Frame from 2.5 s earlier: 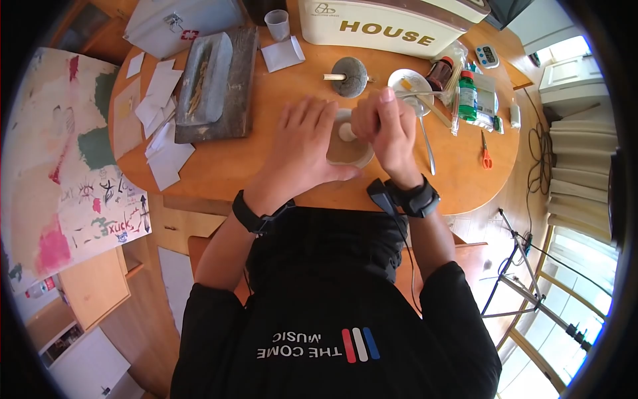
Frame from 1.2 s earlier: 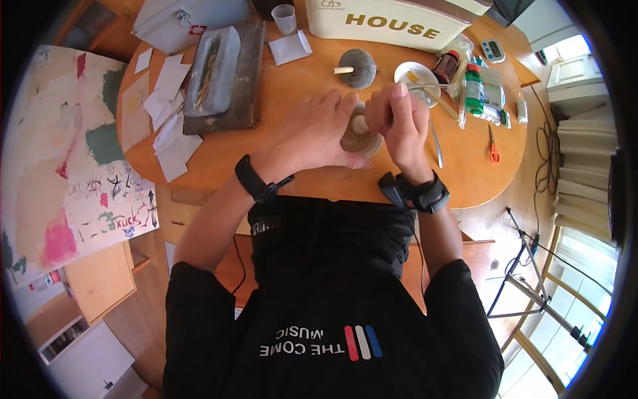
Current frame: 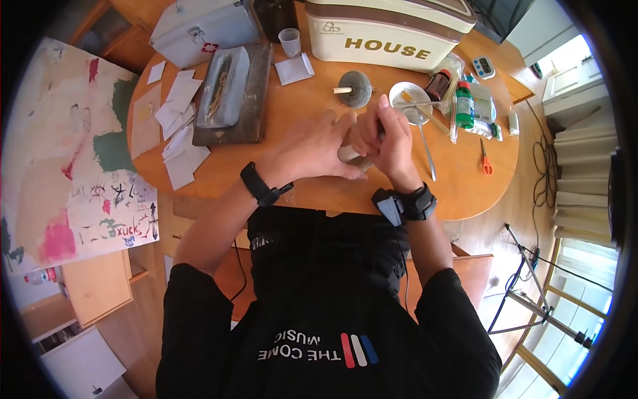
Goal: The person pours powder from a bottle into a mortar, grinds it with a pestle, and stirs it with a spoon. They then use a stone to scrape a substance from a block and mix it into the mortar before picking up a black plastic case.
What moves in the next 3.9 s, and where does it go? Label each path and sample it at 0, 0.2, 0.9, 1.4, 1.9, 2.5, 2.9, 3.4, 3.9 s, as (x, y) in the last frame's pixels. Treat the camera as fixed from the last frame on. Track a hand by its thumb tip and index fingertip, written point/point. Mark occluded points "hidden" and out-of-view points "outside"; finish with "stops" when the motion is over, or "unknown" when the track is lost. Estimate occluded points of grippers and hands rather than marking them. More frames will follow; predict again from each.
white ceramic pestle: (357, 148) (365, 130) (346, 141) (352, 131) (338, 138) (337, 139) (338, 135) (342, 132) (343, 135)
left hand: (357, 175)/(347, 123) (358, 172)/(346, 125) (338, 179)/(346, 133) stops
right hand: (384, 94)/(378, 135) (403, 89)/(384, 127) (370, 85)/(360, 130) (376, 89)/(363, 133) (362, 106)/(351, 142) (362, 107)/(349, 143) (369, 98)/(353, 136) (361, 98)/(350, 137) (361, 95)/(353, 137)

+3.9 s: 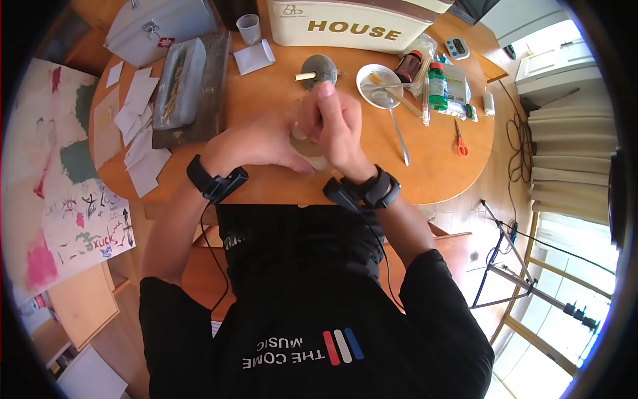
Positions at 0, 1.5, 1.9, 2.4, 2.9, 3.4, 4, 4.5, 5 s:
white ceramic pestle: (307, 126) (311, 119) (309, 126) (304, 127) (308, 132) (300, 137) (316, 147) (308, 141) (307, 137)
left hand: (304, 173)/(315, 117) (304, 171)/(306, 110) (306, 172)/(307, 108) (306, 171)/(308, 112) (306, 170)/(312, 115) (306, 173)/(312, 113) (308, 170)/(312, 116) (315, 173)/(305, 145) (313, 153)/(319, 113)
right hand: (325, 81)/(318, 127) (338, 67)/(329, 116) (330, 73)/(324, 121) (328, 75)/(320, 122) (342, 80)/(329, 127) (316, 87)/(311, 135) (313, 112)/(322, 151) (308, 91)/(310, 134) (309, 110)/(316, 147)

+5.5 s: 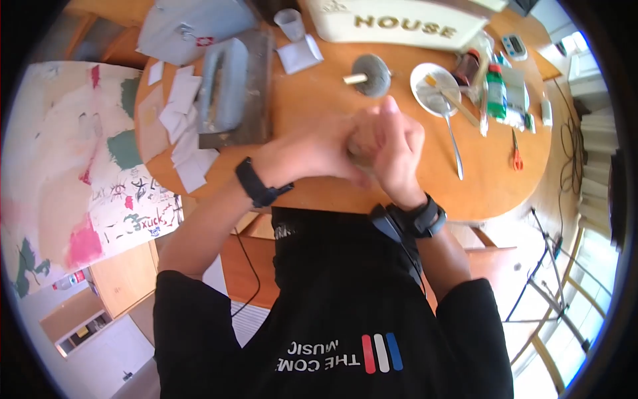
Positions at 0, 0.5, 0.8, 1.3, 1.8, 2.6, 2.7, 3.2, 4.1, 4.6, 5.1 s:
white ceramic pestle: (355, 150) (354, 146) (378, 149) (376, 150) (372, 146) (371, 158) (375, 142) (371, 138) (385, 143) (368, 144) (360, 142)
left hand: (362, 185)/(371, 136) (361, 189)/(368, 121) (362, 185)/(359, 125) (365, 186)/(364, 124) (362, 177)/(361, 129) (363, 183)/(359, 123) (364, 180)/(358, 118) (364, 181)/(362, 120) (363, 181)/(358, 117) (361, 180)/(361, 124) (360, 183)/(355, 140)
right hand: (388, 99)/(378, 146) (385, 98)/(379, 146) (399, 105)/(397, 152) (390, 101)/(392, 147) (385, 99)/(380, 141) (375, 113)/(377, 155) (386, 94)/(381, 136) (381, 89)/(376, 132) (414, 93)/(411, 142) (378, 98)/(376, 144) (370, 95)/(371, 139)

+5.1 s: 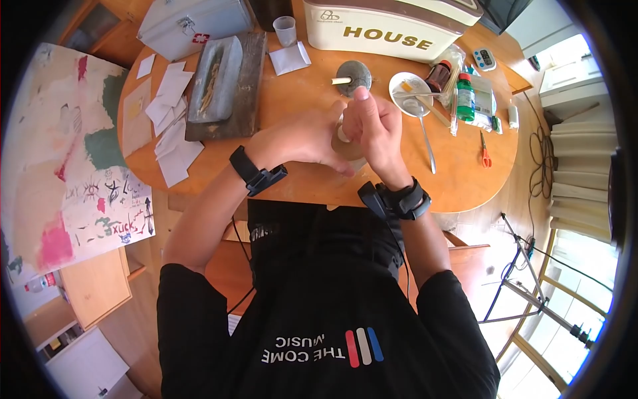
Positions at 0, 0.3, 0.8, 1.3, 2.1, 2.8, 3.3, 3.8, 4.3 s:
white ceramic pestle: (348, 129) (353, 148) (355, 143) (361, 140) (347, 139) (354, 137) (374, 127) (415, 96) (405, 95)
left hand: (343, 173)/(338, 135) (347, 175)/(340, 128) (344, 173)/(342, 129) (346, 169)/(339, 121) (343, 171)/(341, 133) (348, 172)/(345, 118) (348, 170)/(346, 112) stops
right hand: (359, 88)/(357, 127) (357, 106)/(356, 147) (359, 103)/(360, 142) (366, 102)/(366, 139) (370, 86)/(363, 127) (359, 136)/(363, 133) (393, 145)/(390, 133) (419, 120)/(423, 96) (400, 121)/(415, 96)

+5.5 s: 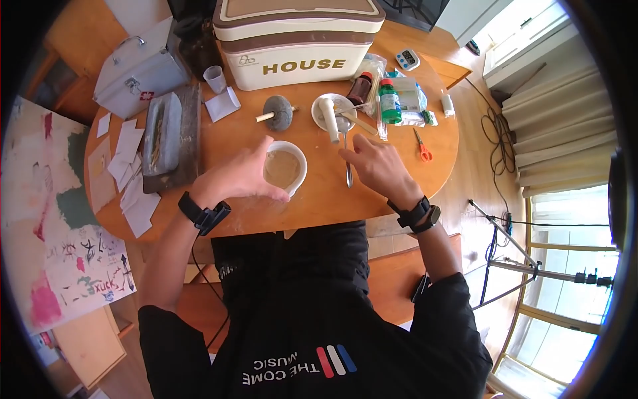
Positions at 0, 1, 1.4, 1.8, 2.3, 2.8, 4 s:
metal spoon: (347, 155) (361, 183) (286, 184) (287, 184) (287, 184) (286, 160) (291, 188)
right hand: (358, 159)/(345, 152) (351, 172)/(340, 161) (307, 186)/(290, 178) (308, 186)/(298, 180) (309, 184)/(297, 179) (298, 152)/(297, 153) (308, 199)/(293, 189)

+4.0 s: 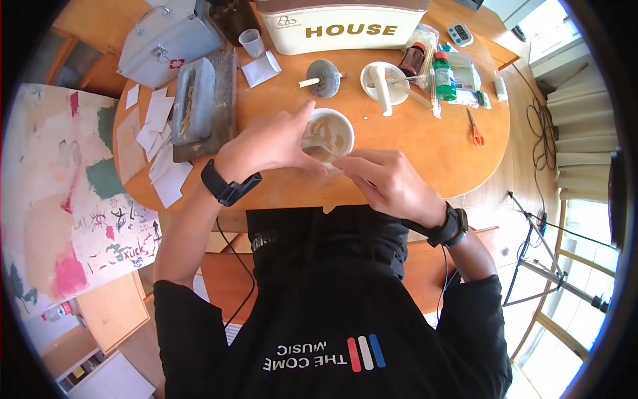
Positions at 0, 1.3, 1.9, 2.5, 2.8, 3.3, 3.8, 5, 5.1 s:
metal spoon: (340, 164) (339, 151) (357, 139) (354, 122) (359, 132) (358, 152) (369, 132) (174, 100) (168, 107)
left hand: (320, 173)/(313, 106) (320, 171)/(314, 108) (319, 172)/(338, 109) (314, 173)/(338, 113) (312, 171)/(339, 115) (315, 174)/(342, 114) (317, 182)/(327, 111) (127, 103)/(159, 82) unknown
right hand: (355, 176)/(340, 163) (352, 168)/(338, 154) (368, 152)/(361, 142) (360, 112)/(356, 121) (376, 115)/(366, 128) (377, 146)/(358, 148) (405, 126)/(386, 126) (171, 97)/(178, 97) (167, 110)/(170, 107)

